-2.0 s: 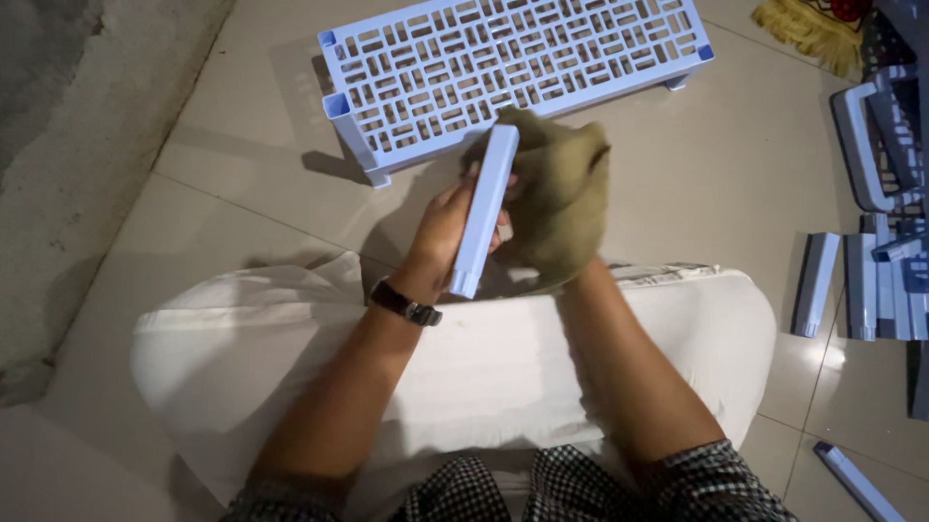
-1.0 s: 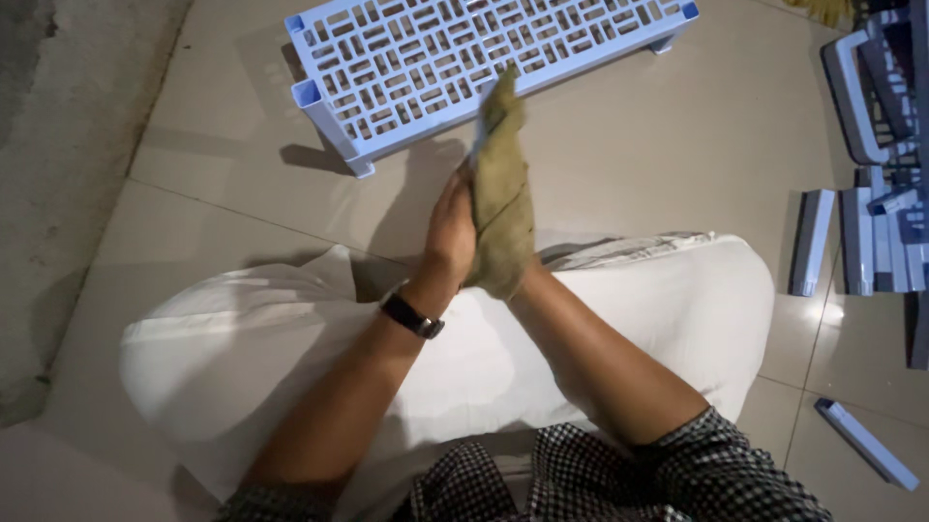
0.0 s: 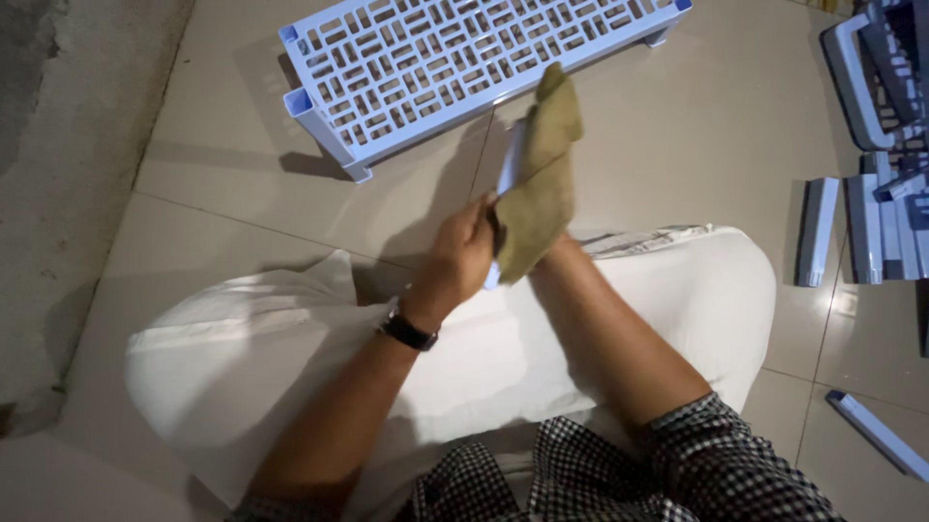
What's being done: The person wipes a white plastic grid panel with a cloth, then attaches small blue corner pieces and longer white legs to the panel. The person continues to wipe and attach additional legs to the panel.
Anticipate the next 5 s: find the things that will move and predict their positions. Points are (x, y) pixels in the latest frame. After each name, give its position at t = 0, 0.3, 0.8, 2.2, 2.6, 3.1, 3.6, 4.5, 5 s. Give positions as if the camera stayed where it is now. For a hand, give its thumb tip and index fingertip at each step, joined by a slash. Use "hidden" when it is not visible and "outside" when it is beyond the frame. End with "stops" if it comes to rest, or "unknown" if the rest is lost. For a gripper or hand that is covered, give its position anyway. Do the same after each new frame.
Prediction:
olive green cloth: (539, 177) (586, 159) (528, 181) (561, 174) (502, 211) (589, 171) (560, 210) stops
pale blue plastic grid panel: (483, 52) (483, 52) (483, 52) (483, 52) (483, 52) (483, 52) (483, 52) outside outside
pale blue plastic leg: (504, 200) (494, 171) (498, 153) (437, 162) (469, 135) (520, 188) (434, 77) outside outside
left hand: (485, 207)/(495, 207) (454, 171)/(503, 186) (479, 184)/(487, 193) (415, 153)/(455, 155) (456, 173)/(471, 164) (504, 202)/(518, 191) (430, 139)/(403, 80) (322, 33)/(331, 44) (345, 56)/(346, 52)
right hand: (501, 135)/(521, 106) (495, 160)/(519, 117) (526, 128)/(506, 120) (511, 145)/(520, 121) (460, 145)/(470, 109) (512, 176)/(521, 112) (505, 116)/(518, 38) outside outside

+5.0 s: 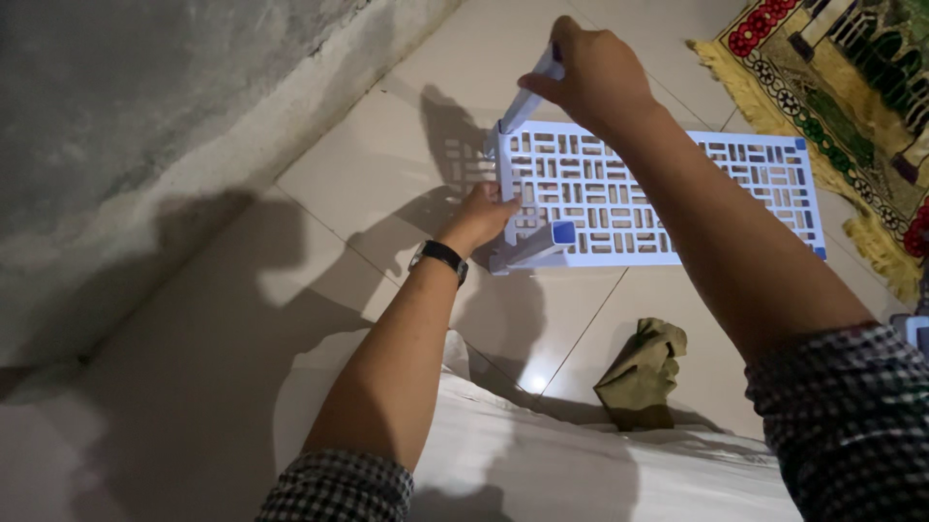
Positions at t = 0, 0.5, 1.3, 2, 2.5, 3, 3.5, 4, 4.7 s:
olive green cloth: (642, 377) (642, 377) (642, 377) (642, 377) (673, 370) (891, 406) outside outside outside
pale blue plastic leg: (530, 91) (530, 105) (515, 129) (556, 108) stops
left hand: (521, 199)/(514, 192) (514, 100)/(499, 92) (559, 32)/(555, 39) (511, 147)/(499, 117) (708, 336)/(721, 298) (827, 355)/(822, 332) outside outside/(910, 485) outside/(927, 486)
right hand: (527, 85)/(560, 54) (528, 92)/(552, 82) (516, 103)/(517, 88) (722, 298)/(715, 313) (700, 336)/(706, 329) outside outside outside outside

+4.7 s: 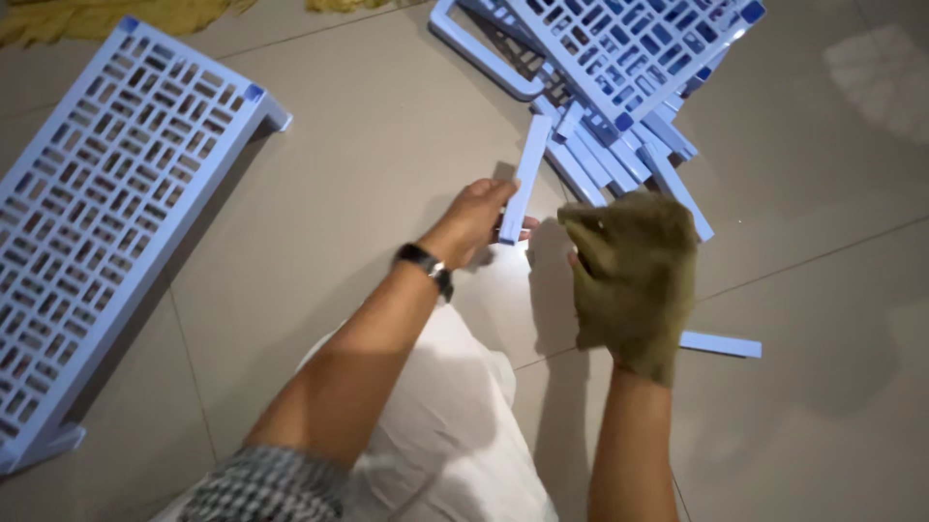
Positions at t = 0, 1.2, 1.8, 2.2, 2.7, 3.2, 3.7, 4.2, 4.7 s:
olive green cloth: (633, 278) outside outside (27, 411) outside outside outside outside outside
pale blue plastic leg: (524, 178) (218, 344) (130, 312) (218, 357) (219, 364) (85, 269) (218, 361) (140, 244) (205, 361)
left hand: (510, 186)/(512, 199) (108, 389)/(177, 387) (37, 355)/(110, 335) (108, 401)/(163, 395) (96, 395)/(174, 381) (23, 366)/(34, 325) (51, 434)/(162, 381) (73, 354)/(129, 326) (74, 423)/(165, 383)
right hand: (571, 253)/(566, 230) (14, 321)/(11, 295) outside/(16, 305) (60, 285)/(89, 292) outside/(2, 321) outside outside (21, 361)/(70, 276) outside

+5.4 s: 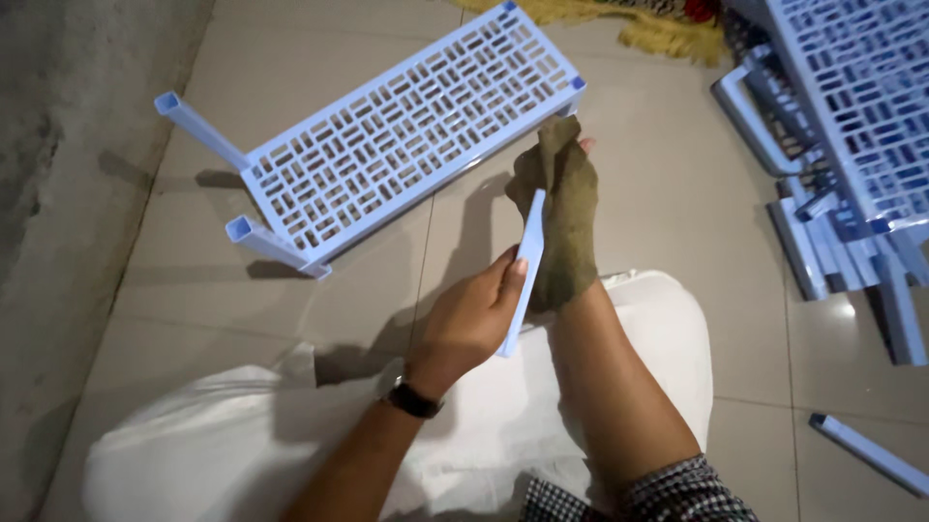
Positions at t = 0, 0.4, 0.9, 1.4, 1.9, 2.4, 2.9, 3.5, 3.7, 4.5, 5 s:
olive green cloth: (560, 215) (636, 191) (597, 232) stops
pale blue plastic grid panel: (411, 135) (411, 135) (411, 135) (411, 135) (411, 135) (411, 135) (409, 141) (386, 191) (387, 198) (384, 203) (379, 206)
pale blue plastic leg: (524, 273) (473, 235) (457, 210) (430, 208) (413, 217) (399, 190) (565, 157) (593, 57) (568, 51) (552, 62) (554, 58)
left hand: (521, 260)/(527, 246) (482, 252)/(468, 237) (468, 226)/(447, 212) (443, 226)/(425, 211) (428, 230)/(414, 220) (416, 213)/(387, 197) (491, 205)/(461, 152) (438, 285)/(431, 233) (433, 288)/(432, 246) (404, 215)/(395, 183) (398, 212)/(374, 173)
right hand: (557, 149)/(559, 137) (619, 151)/(613, 137) (601, 168)/(609, 150) (567, 130)/(564, 106) (590, 109)/(593, 111) (473, 313)/(468, 309) (572, 144)/(590, 130) (608, 28)/(636, 12) (571, 20)/(596, 3) (546, 33)/(569, 18) (547, 30)/(567, 46)

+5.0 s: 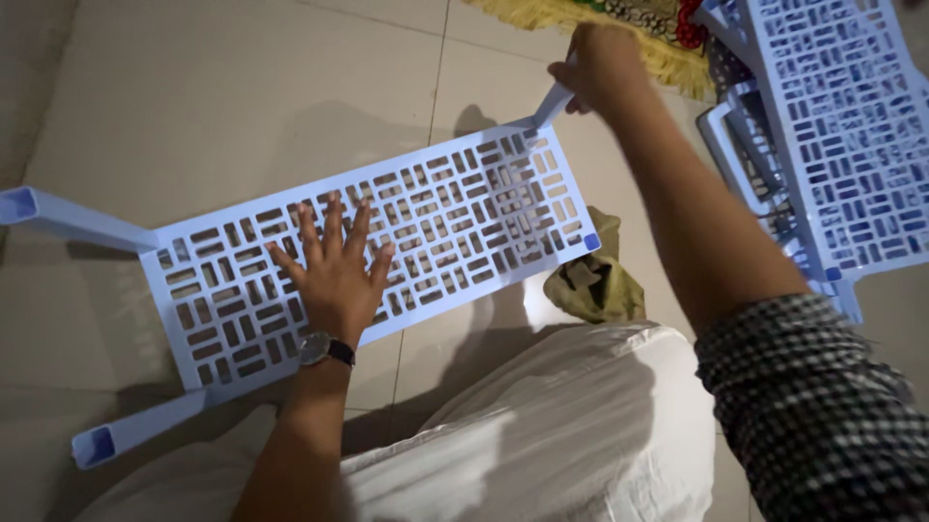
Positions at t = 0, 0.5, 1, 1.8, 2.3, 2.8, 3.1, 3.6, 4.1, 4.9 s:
olive green cloth: (595, 278) (595, 278) (595, 278) (595, 278) (581, 249) (515, 267) (420, 304) (540, 203) (481, 291) (457, 332)
pale blue plastic grid panel: (377, 251) (366, 238) (408, 229) stops
pale blue plastic leg: (773, 303) (773, 303) (759, 227) (599, 221) (468, 252) (435, 262) (448, 242) (473, 288) (463, 296) (414, 282)
left hand: (390, 249)/(363, 205) (400, 263)/(358, 219) (513, 308)/(495, 245) (527, 226)/(527, 227) (422, 246)/(443, 241) (415, 247)/(431, 234) (465, 282)/(462, 253) (442, 275)/(461, 255) (443, 278)/(456, 257) (402, 281)/(405, 241)
right hand: (551, 67)/(569, 85) (528, 72)/(577, 40) (725, 246)/(751, 234) (572, 249)/(561, 231) (583, 211)/(596, 202) (554, 245)/(554, 252) (445, 243)/(452, 232) (593, 147)/(586, 154) (467, 251)/(483, 247) (445, 303)/(445, 287)

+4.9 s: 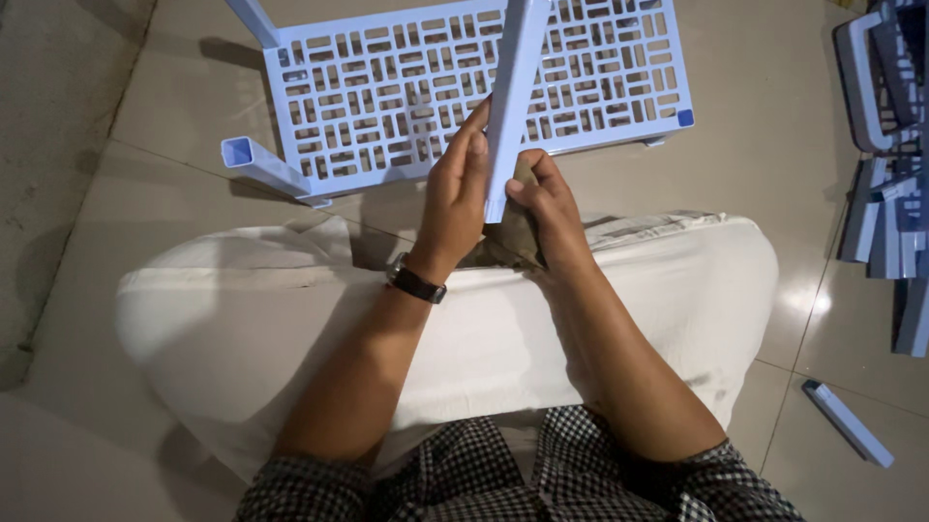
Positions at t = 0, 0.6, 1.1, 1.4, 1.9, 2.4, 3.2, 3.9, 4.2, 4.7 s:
olive green cloth: (517, 220) (528, 209) (541, 122) (617, 133) (500, 211) (624, 96) (600, 103) (536, 164) (615, 137) (543, 179)
pale blue plastic leg: (512, 101) (498, 106) (514, 151) (536, 155) (515, 111) (563, 163) (546, 188) (524, 130) (554, 157) (519, 155)
left hand: (476, 144)/(488, 104) (470, 141)/(483, 106) (493, 161)/(510, 141) (494, 155)/(529, 186) (480, 140)/(506, 155) (517, 166)/(551, 183) (522, 188)/(540, 183) (488, 157)/(507, 138) (513, 167)/(557, 158) (494, 169)/(520, 185)
right hand: (514, 184)/(517, 168) (540, 174)/(539, 164) (541, 98)/(549, 88) (652, 72)/(651, 72) (490, 188)/(503, 177) (651, 40)/(645, 49) (609, 68)/(612, 77) (528, 130)/(541, 132) (652, 77)/(642, 82) (527, 142)/(539, 142)

